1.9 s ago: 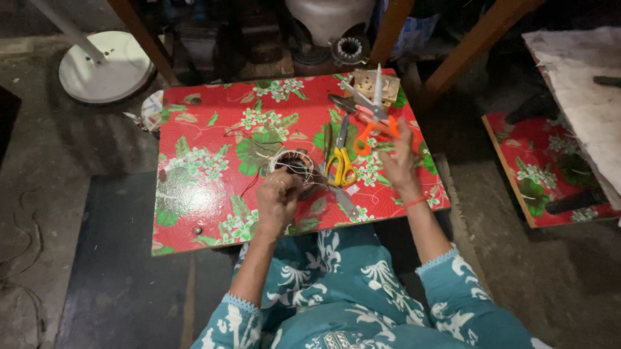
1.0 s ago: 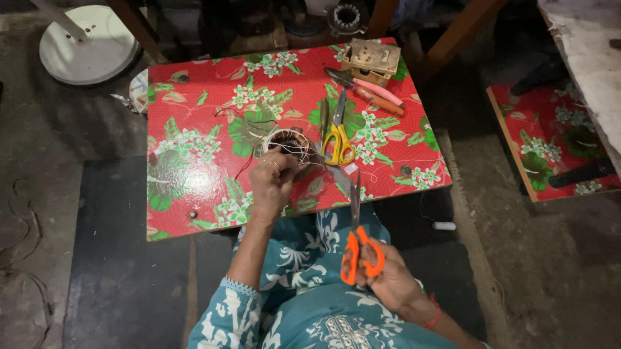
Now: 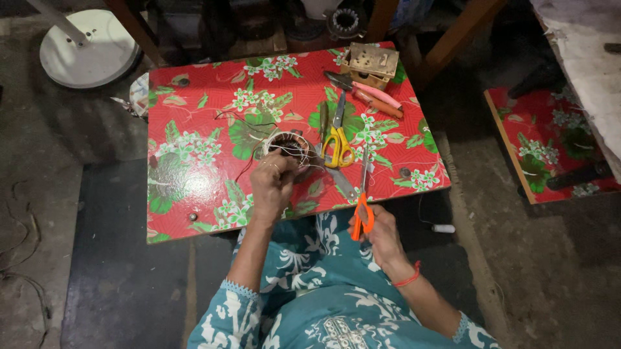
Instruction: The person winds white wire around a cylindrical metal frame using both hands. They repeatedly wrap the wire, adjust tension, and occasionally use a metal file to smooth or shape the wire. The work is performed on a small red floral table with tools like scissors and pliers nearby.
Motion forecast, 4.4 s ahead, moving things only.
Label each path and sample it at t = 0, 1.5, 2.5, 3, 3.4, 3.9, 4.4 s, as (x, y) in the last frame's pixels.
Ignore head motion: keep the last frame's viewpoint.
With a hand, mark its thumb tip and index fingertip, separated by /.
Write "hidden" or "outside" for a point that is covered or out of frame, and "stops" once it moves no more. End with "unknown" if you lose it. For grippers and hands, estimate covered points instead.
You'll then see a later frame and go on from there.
orange-handled scissors: (364, 201) (380, 139) stops
length of white wire: (299, 153) (298, 154) (374, 129) (295, 24) (317, 106) (263, 148) (256, 150)
right hand: (367, 208)/(359, 216) (382, 153)/(382, 148) (398, 116)/(392, 124) outside (335, 74)/(336, 65) (266, 148)/(265, 143) (248, 142)/(251, 139)

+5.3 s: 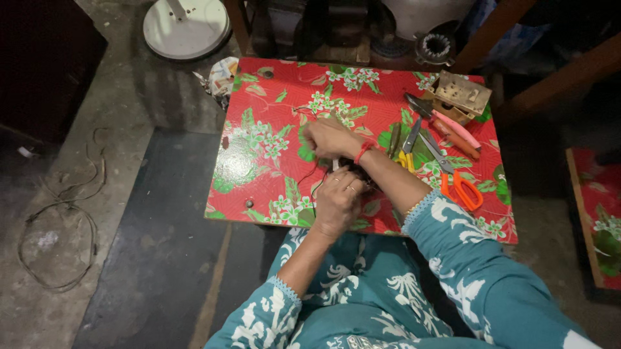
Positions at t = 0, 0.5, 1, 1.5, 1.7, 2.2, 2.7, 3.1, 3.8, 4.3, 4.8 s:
yellow-handled scissors: (407, 153) (407, 153) (407, 153) (407, 153) (407, 153) (407, 153) (407, 153) (422, 170) (448, 155) (428, 163) (428, 163)
length of white wire: (315, 155) (497, 138) (383, 196) (379, 192) (386, 203) (472, 191) (408, 181) (381, 198) (384, 192) (381, 180) (377, 173)
left hand: (358, 191)/(362, 186) (362, 193)/(362, 189) (364, 190)/(365, 190) (365, 189)/(365, 188) (366, 188)/(366, 189) (365, 186)/(365, 186) (364, 188)/(365, 187) (358, 187)/(359, 185) (354, 178)/(352, 177) (349, 180)/(351, 178) (347, 180)/(348, 178)
right hand: (317, 149)/(315, 146) (527, 118)/(543, 111) (380, 207)/(388, 184) (375, 197)/(381, 187) (391, 214)/(390, 215) (579, 209)/(577, 206) (427, 168)/(437, 170) (433, 173)/(444, 168) (440, 163)/(449, 163) (398, 178)/(400, 166) (394, 175)/(394, 178)

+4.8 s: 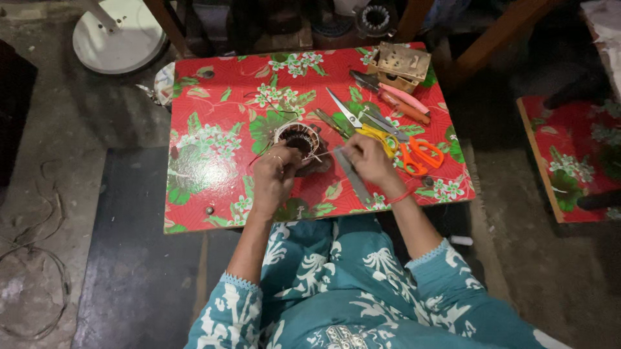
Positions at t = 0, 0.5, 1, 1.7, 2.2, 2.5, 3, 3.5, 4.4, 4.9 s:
length of white wire: (330, 152) (336, 159) (333, 162) (332, 163) (335, 166) (338, 164) (336, 165) (336, 167) (342, 182) (342, 183)
left hand: (295, 163)/(294, 161) (296, 163)/(295, 161) (296, 163)/(296, 162) (297, 166)/(296, 164) (354, 195)/(345, 178) (355, 182)/(352, 178) (349, 191)/(343, 182) (351, 187)/(349, 181) (344, 195)/(344, 195) (345, 198)/(345, 197)
right hand: (345, 150)/(347, 153) (358, 160)/(360, 165) (363, 169)/(364, 174) (368, 170)/(368, 176) (359, 172)/(361, 180) (355, 170)/(356, 174) (352, 172)/(353, 176) (351, 173)/(353, 179) (357, 195)/(355, 186) (353, 190)/(356, 183)

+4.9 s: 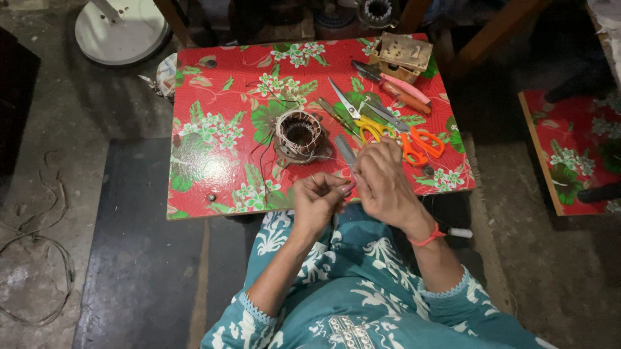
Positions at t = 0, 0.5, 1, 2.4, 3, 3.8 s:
orange-handled scissors: (408, 131) (408, 131) (408, 131) (408, 131) (408, 131) (394, 130)
length of white wire: (344, 171) (343, 170) (351, 178) (383, 191) (381, 186) (363, 150)
left hand: (347, 186)/(347, 186) (344, 187)/(343, 187) (348, 189)/(347, 190) (335, 190)/(333, 191) (340, 192)/(340, 194) (343, 174)/(344, 174)
right hand: (356, 177)/(358, 170) (356, 171)/(360, 169) (355, 183)/(359, 180) (450, 158)/(456, 153) (428, 163)/(432, 164) (388, 116)/(391, 124)

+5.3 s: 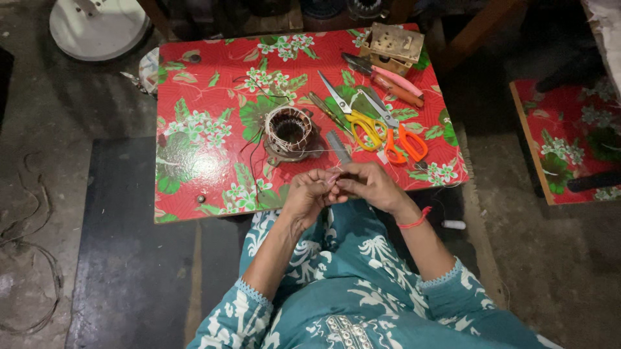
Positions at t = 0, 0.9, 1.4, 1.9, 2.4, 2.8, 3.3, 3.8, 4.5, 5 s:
right hand: (341, 184)/(333, 175) (342, 180)/(332, 172) (348, 174)/(348, 176) (367, 179)/(371, 177) (362, 180)/(366, 178) (360, 179)/(364, 177) (359, 179)/(362, 177) (358, 178)/(361, 178) (350, 190)/(356, 186) (356, 185)/(359, 181)

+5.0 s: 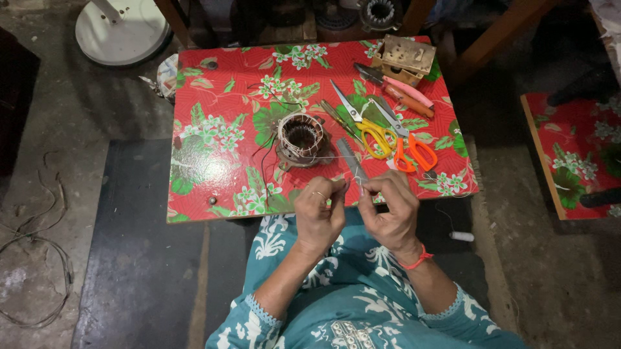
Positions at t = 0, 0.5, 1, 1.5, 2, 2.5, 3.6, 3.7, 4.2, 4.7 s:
left hand: (343, 188)/(339, 186) (342, 187)/(340, 185) (344, 189)/(346, 181) (343, 192)/(344, 188) (347, 197)/(351, 191) (350, 195)/(353, 191) (351, 197)/(352, 185) (349, 195)/(351, 181) (352, 195)/(349, 181) (351, 200)/(344, 189)
right hand: (364, 190)/(368, 186) (364, 188)/(369, 186) (371, 178)/(370, 179) (366, 189)/(365, 190) (365, 190)/(365, 188) (363, 191)/(362, 190) (364, 188)/(362, 186) (366, 185)/(363, 186) (363, 187)/(360, 187) (366, 193)/(358, 191)

